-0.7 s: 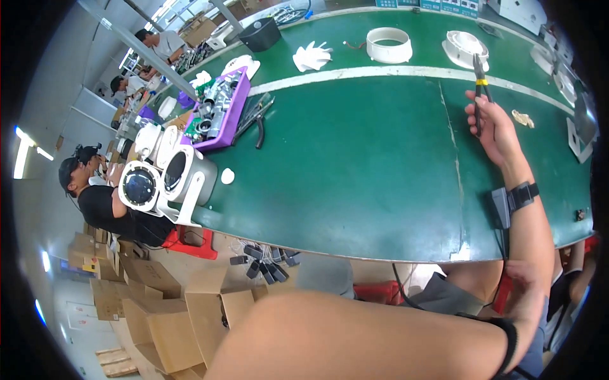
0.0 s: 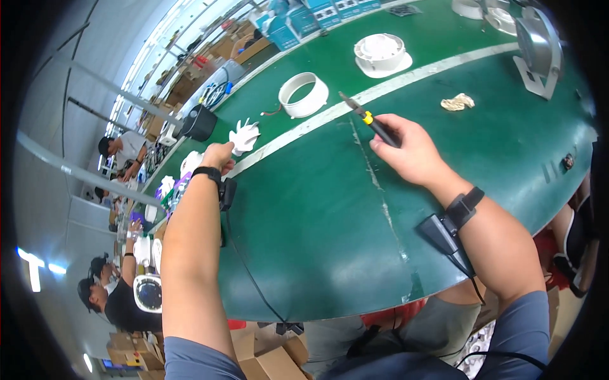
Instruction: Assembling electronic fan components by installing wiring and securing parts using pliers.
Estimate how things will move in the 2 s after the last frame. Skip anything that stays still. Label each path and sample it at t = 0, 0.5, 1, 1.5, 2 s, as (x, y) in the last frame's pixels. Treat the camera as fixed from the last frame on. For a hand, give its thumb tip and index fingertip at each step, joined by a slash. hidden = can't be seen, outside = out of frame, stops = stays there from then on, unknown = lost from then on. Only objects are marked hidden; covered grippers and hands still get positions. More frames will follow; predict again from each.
white plastic fan impeller: (245, 137) (252, 124) (465, 118) hidden hidden
pliers with black and yellow handles: (368, 118) (348, 116) (356, 101) (362, 86) (377, 98)
left hand: (230, 143)/(231, 155) (224, 125)/(225, 134) (382, 89)/(379, 104) (544, 285)/(546, 263) (254, 268)/(268, 268)
right hand: (373, 144)/(372, 126) (356, 144)/(350, 123) (355, 119)/(352, 113) (367, 113)/(366, 106) (374, 117)/(369, 114)

